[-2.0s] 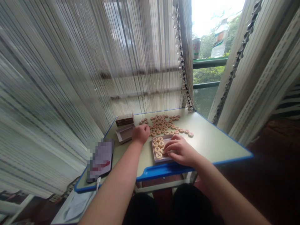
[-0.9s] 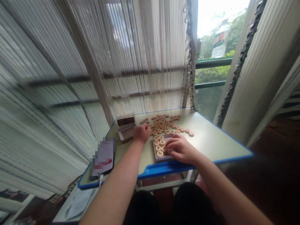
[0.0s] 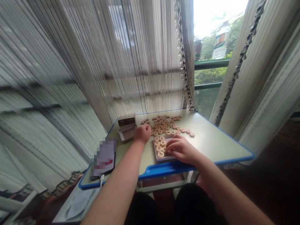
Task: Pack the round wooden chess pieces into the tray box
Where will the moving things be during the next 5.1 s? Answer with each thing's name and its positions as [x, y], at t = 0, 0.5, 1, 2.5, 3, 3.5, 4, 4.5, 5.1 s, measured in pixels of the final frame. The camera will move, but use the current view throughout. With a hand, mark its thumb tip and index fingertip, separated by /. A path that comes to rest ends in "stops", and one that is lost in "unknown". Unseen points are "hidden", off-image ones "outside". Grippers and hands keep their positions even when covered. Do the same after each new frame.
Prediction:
round wooden chess piece: hidden hidden hidden [155, 134] [156, 133] [155, 130] [155, 129] [163, 128] [173, 141]
left hand: [148, 127]/[151, 129] [148, 127]/[151, 130] [151, 128]/[153, 123] [150, 131]/[156, 130] [153, 130]/[159, 129] [154, 130]/[156, 130] [156, 128]/[155, 124] [164, 127]/[162, 125] [153, 130]/[153, 126]
right hand: [172, 151]/[165, 153] [173, 150]/[166, 151] [179, 136]/[173, 136] [175, 129]/[167, 130] [174, 127]/[167, 129] [175, 128]/[170, 130] [173, 127]/[169, 129] [165, 131]/[163, 128] [173, 141]/[173, 139]

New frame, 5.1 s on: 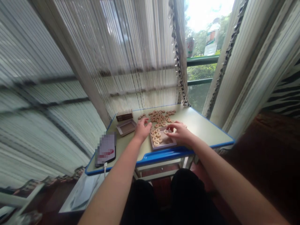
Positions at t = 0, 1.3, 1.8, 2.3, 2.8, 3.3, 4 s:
round wooden chess piece: [166, 132] [160, 139] [162, 138] [162, 139] [161, 139] hidden hidden
left hand: [149, 123]/[149, 120] [150, 130]/[150, 130] [150, 131]/[151, 131] [147, 132]/[151, 130] [146, 132]/[150, 130] [150, 129]/[153, 126] [151, 122]/[148, 121]
right hand: [166, 132]/[167, 130] [159, 141]/[160, 137] [161, 141]/[161, 137] [162, 140]/[161, 138] [162, 137]/[162, 137] [163, 136]/[162, 137] [161, 128]/[160, 127]

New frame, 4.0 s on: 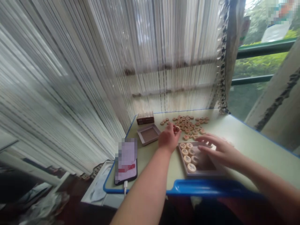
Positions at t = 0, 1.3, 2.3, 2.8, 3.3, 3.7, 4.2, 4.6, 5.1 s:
round wooden chess piece: hidden hidden [205, 162] [206, 165] [203, 165] [200, 166] stops
left hand: [180, 132]/[176, 129] [176, 132]/[178, 131] [174, 135]/[174, 134] stops
right hand: [198, 145]/[194, 141] [201, 142]/[199, 142] [209, 159]/[204, 159] [210, 160]/[207, 164] [210, 159]/[208, 164] [210, 165]/[207, 169] [208, 165]/[205, 169] [208, 166]/[204, 169] [214, 150]/[208, 143]

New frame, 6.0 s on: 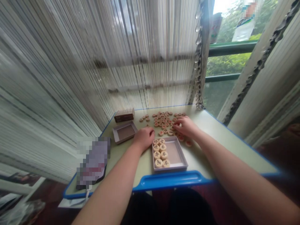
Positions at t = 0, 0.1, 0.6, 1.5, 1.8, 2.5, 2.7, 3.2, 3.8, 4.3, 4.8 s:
round wooden chess piece: [175, 126] [175, 126] [176, 128] [176, 128] [176, 126] [187, 137] [189, 135] [195, 129] [198, 128] [197, 129] [193, 128]
left hand: [154, 133]/[155, 134] [154, 132]/[155, 134] [153, 131]/[153, 132] [151, 131]/[151, 133] [151, 131]/[151, 132] [149, 130]/[150, 131] [146, 132]/[147, 134] [147, 141]/[151, 140] [145, 143]/[150, 142] [144, 144]/[150, 141] [144, 141]/[148, 139]
right hand: [174, 125]/[174, 126] [174, 126]/[173, 126] [176, 128]/[174, 128] [174, 130]/[175, 129] [175, 129]/[175, 127] [186, 140]/[185, 137] [189, 137]/[188, 135] [197, 133]/[194, 129] [199, 127]/[195, 131] [199, 128]/[196, 133] [196, 129]/[190, 128]

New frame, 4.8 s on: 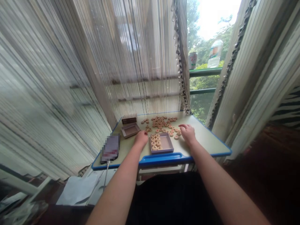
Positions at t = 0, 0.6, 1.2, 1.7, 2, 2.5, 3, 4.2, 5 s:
round wooden chess piece: [180, 127] [160, 145] stops
left hand: [145, 136]/[147, 135] [146, 135]/[147, 137] [146, 135]/[148, 136] [146, 134]/[148, 136] [145, 134]/[147, 136] [145, 134]/[147, 135] [144, 129]/[146, 131] [142, 126]/[146, 125] [150, 127]/[151, 128]
right hand: [181, 127]/[178, 127] [161, 143]/[158, 142] [164, 146]/[159, 148] [165, 146]/[159, 147] [165, 145]/[160, 148] [164, 145]/[161, 146] [166, 130]/[165, 129] [168, 125]/[167, 125] [168, 127]/[167, 125]

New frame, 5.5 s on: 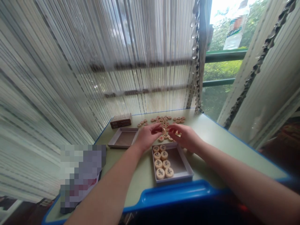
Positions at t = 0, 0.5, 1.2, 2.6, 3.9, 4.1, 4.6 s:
round wooden chess piece: [164, 130] [166, 131] [170, 135] [173, 138] [175, 154] stops
left hand: [162, 134]/[162, 123] [168, 136]/[166, 127] [161, 132]/[161, 130] [155, 130]/[154, 132] [155, 128]/[154, 136] [157, 129]/[155, 136] [157, 132]/[155, 135]
right hand: [169, 134]/[166, 130] [168, 136]/[166, 132] [170, 136]/[168, 135] [173, 137]/[174, 137] [179, 156]/[176, 152] [178, 158]/[175, 154] [176, 160]/[173, 155]

